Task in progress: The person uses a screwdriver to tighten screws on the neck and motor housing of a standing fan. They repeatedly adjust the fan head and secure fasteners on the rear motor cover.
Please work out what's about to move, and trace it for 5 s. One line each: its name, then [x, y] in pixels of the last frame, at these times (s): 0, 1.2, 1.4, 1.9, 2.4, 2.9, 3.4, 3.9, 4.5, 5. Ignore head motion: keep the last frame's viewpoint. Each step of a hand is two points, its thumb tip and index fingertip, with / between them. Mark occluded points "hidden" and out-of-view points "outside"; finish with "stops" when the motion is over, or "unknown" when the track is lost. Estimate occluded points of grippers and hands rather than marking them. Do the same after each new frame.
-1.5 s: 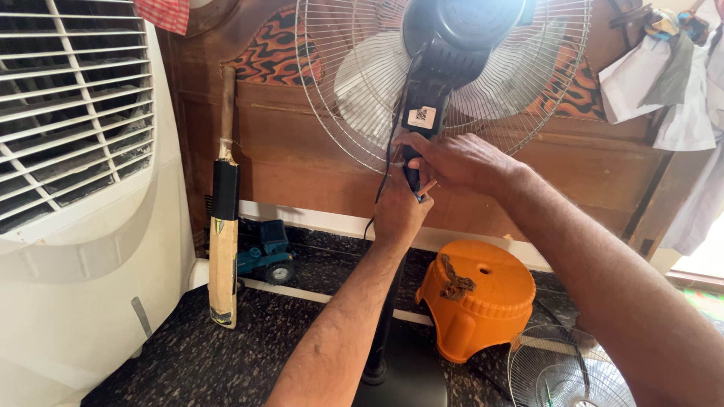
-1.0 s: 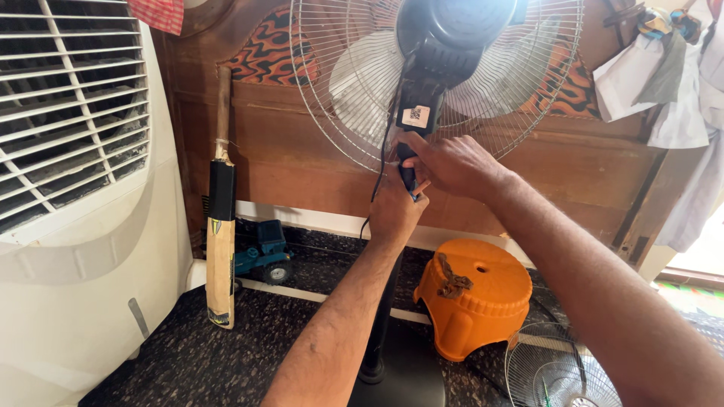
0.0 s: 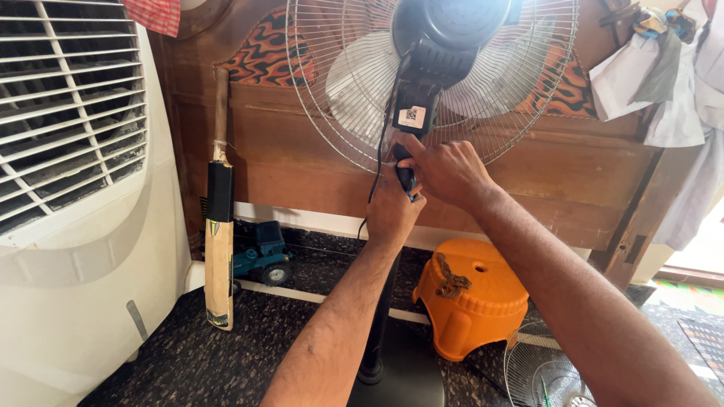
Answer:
blue-handled screwdriver: [417, 188] [405, 165] [406, 165] [418, 169] [429, 173] [487, 168] outside outside [456, 14] [458, 18]
left hand: [423, 195]/[397, 168] [429, 189]/[395, 170] [429, 190]/[397, 169] [418, 192]/[393, 170] [420, 198]/[394, 168] [420, 217]/[391, 151] [418, 43]/[392, 38] [344, 127]/[301, 147] [376, 141]/[349, 149] [373, 144]/[354, 149]
right hand: [405, 162]/[400, 128] [395, 162]/[398, 129] [394, 161]/[398, 125] [417, 155]/[420, 132] [414, 177]/[417, 180] [499, 135]/[483, 131] outside/[539, 4] outside [411, 33]/outside [414, 31]/[459, 9]

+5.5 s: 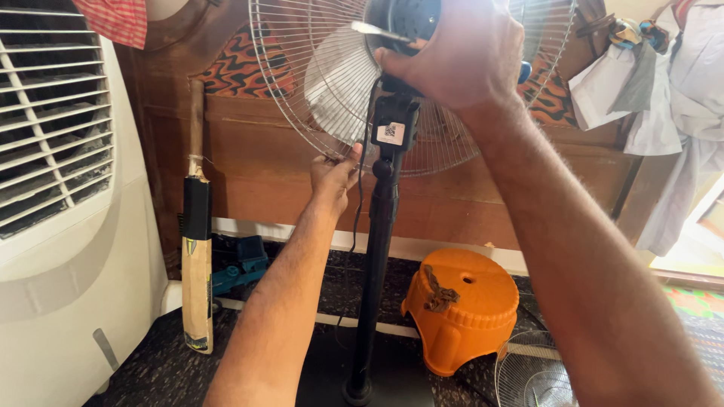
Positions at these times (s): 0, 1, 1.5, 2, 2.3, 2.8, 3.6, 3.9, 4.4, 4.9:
blue-handled screwdriver: [425, 45] [411, 98] [426, 94] [491, 202] [420, 306] [466, 202] [469, 112] [454, 110] [443, 104] [444, 110]
left hand: [359, 148]/[353, 151] [368, 135]/[366, 135] [363, 117]/[392, 136] [387, 129]/[402, 139] [407, 139]/[403, 145] [419, 154]/[401, 139] [407, 161]/[401, 137] [407, 159]/[399, 131] stops
right hand: [381, 50]/[420, 13] [380, 93]/outside [382, 105]/outside [501, 139]/[493, 150] [413, 288]/[412, 268] [458, 228]/[458, 172] [477, 148]/[475, 122] [475, 152]/[462, 107] [466, 158]/[446, 93] [466, 160]/[442, 91]

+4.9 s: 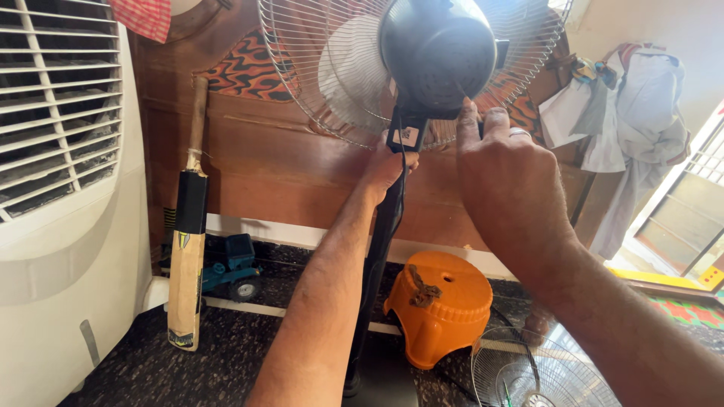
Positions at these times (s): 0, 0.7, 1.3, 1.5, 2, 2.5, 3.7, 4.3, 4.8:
left hand: [415, 160]/[404, 136] [417, 159]/[406, 137] [416, 159]/[410, 139] [416, 159]/[409, 140] [416, 158]/[407, 138] [419, 160]/[409, 151] [413, 160]/[394, 132] stops
right hand: [488, 154]/[472, 98] [498, 153]/[471, 97] [491, 154]/[470, 97] [485, 150]/[470, 96] [484, 152]/[475, 97] [491, 158]/[479, 100] [489, 136]/[482, 106] [483, 149]/[472, 97] [483, 134]/[476, 101]

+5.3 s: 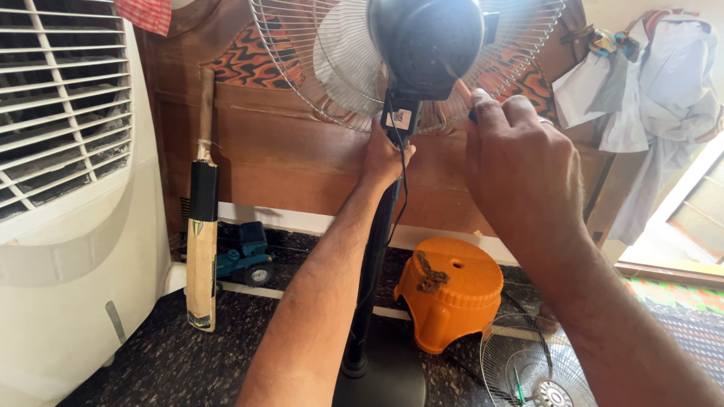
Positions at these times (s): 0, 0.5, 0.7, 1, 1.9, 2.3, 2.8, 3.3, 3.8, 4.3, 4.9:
black standing fan: [398, 119] [399, 120] [397, 120] [397, 120] [396, 122] [395, 121] [407, 123] [416, 127] stops
blue-handled screwdriver: [469, 102] [467, 87] [464, 85] [458, 87] [454, 91] [460, 96] [507, 92] [530, 3] [514, 12] [514, 22] [511, 23]
left hand: [412, 147]/[390, 113] [413, 147]/[392, 117] [412, 148]/[391, 117] [411, 147]/[392, 119] [412, 149]/[391, 114] [408, 152]/[388, 117] [343, 92]/[326, 45] [465, 111]/outside [461, 118]/outside [465, 83]/outside [453, 88]/outside
right hand: [469, 119]/[479, 88] [492, 121]/[474, 86] [488, 115]/[472, 82] [464, 116]/[460, 84] [474, 118]/[449, 77] [464, 128]/[464, 82] [508, 112]/[520, 86] outside [490, 2]/outside [490, 17]/[483, 19] [491, 19]/[482, 20]

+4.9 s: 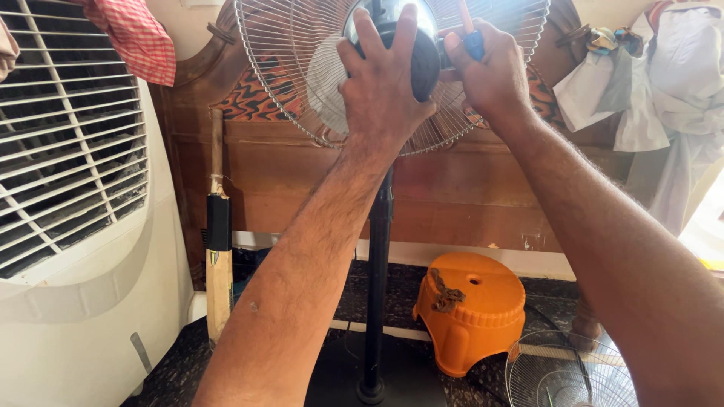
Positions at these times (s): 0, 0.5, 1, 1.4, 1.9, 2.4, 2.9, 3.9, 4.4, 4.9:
blue-handled screwdriver: [472, 37] [473, 33] hidden hidden hidden hidden hidden [493, 43] [458, 102] [444, 87]
left hand: [429, 103]/[408, 7] [428, 104]/[412, 2] [433, 106]/[410, 1] [433, 98]/[418, 1] [441, 98]/[426, 3] [436, 95]/outside [438, 101]/outside [412, 121]/outside [394, 112]/[395, 62] [422, 94]/[425, 61]
right hand: [450, 37]/[445, 37] [450, 35]/[445, 36] outside outside outside outside outside [467, 45]/[501, 18] [453, 123]/[472, 94] [435, 89]/[453, 72]

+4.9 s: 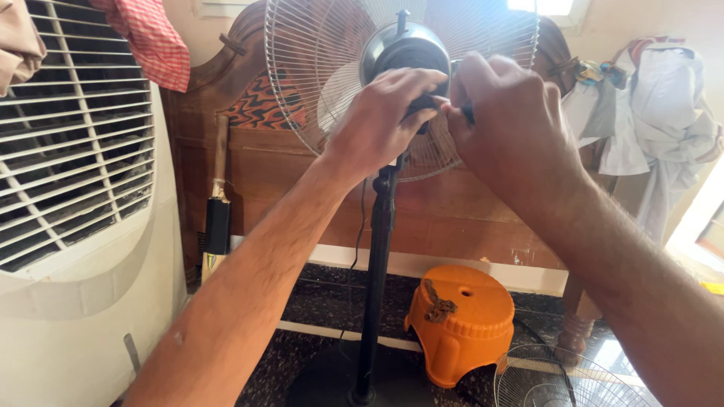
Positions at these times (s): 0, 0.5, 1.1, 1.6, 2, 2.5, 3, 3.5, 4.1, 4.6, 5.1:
blue-handled screwdriver: [455, 106] [445, 60] [451, 62] [506, 69] [521, 81] [519, 93] [496, 112] [484, 105] [477, 107] [497, 92] hidden
left hand: [432, 111]/[437, 82] [435, 79]/[425, 68] [411, 107]/[388, 33] [408, 138]/[353, 61] [375, 135]/[352, 87] [377, 146]/[363, 108] [366, 106]/[379, 99] [388, 105]/[381, 101] [413, 106]/[388, 95] [421, 160]/[394, 136] [421, 164]/[383, 131]
right hand: [446, 107]/[463, 93] [433, 76]/[445, 54] [452, 82]/[444, 74] [573, 70]/[569, 64] [571, 81]/[584, 77] [565, 85]/[579, 72] [513, 89]/[526, 81] [504, 95]/[526, 94] [494, 100]/[505, 96] [516, 82]/[526, 78] [388, 87]/[425, 49]

